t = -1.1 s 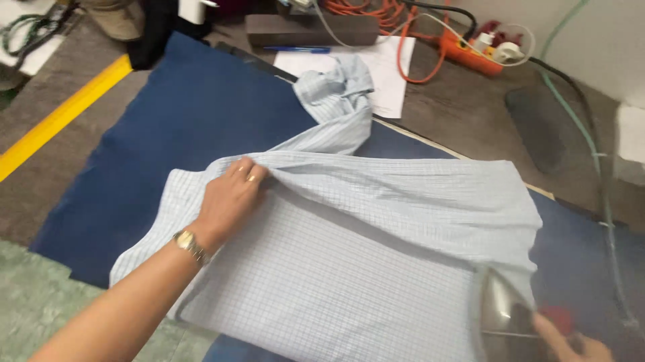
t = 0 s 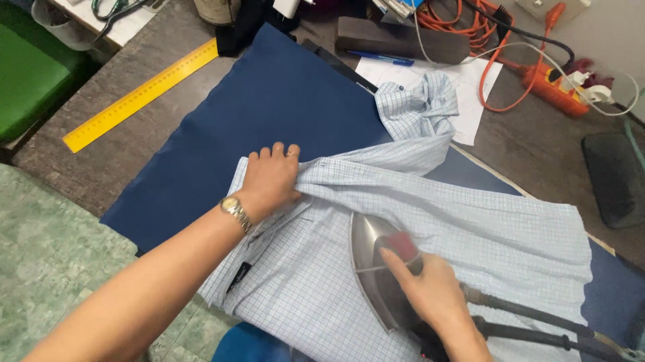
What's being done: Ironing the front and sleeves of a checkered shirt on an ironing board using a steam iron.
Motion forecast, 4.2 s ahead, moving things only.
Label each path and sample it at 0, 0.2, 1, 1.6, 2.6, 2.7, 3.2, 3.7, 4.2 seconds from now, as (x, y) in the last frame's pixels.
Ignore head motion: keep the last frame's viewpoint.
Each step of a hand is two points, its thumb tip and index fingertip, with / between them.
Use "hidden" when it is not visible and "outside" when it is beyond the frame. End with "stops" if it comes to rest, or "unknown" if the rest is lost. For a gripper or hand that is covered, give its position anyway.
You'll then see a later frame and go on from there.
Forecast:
steam iron: (401, 284) (402, 303) (386, 275) (331, 226) (371, 303) (371, 303) (411, 305) (443, 322) (492, 329)
light blue checkered shirt: (403, 236) (401, 234) (395, 220) (396, 269) (457, 288) (457, 288) (509, 296) (499, 301) (569, 321)
left hand: (296, 196)/(293, 153) (282, 183)/(294, 150) (267, 169)/(292, 150) (327, 140)/(324, 107) (440, 200)/(449, 189) (451, 219)/(460, 200) (514, 192)/(511, 188) (544, 280)/(566, 272) (608, 275)/(616, 277)
right hand: (381, 251)/(407, 289) (393, 289)/(408, 310) (369, 248)/(381, 275) (295, 205)/(324, 223) (330, 293)/(356, 306) (327, 282)/(353, 300) (385, 267)/(391, 294) (416, 280)/(426, 305) (472, 290)/(479, 315)

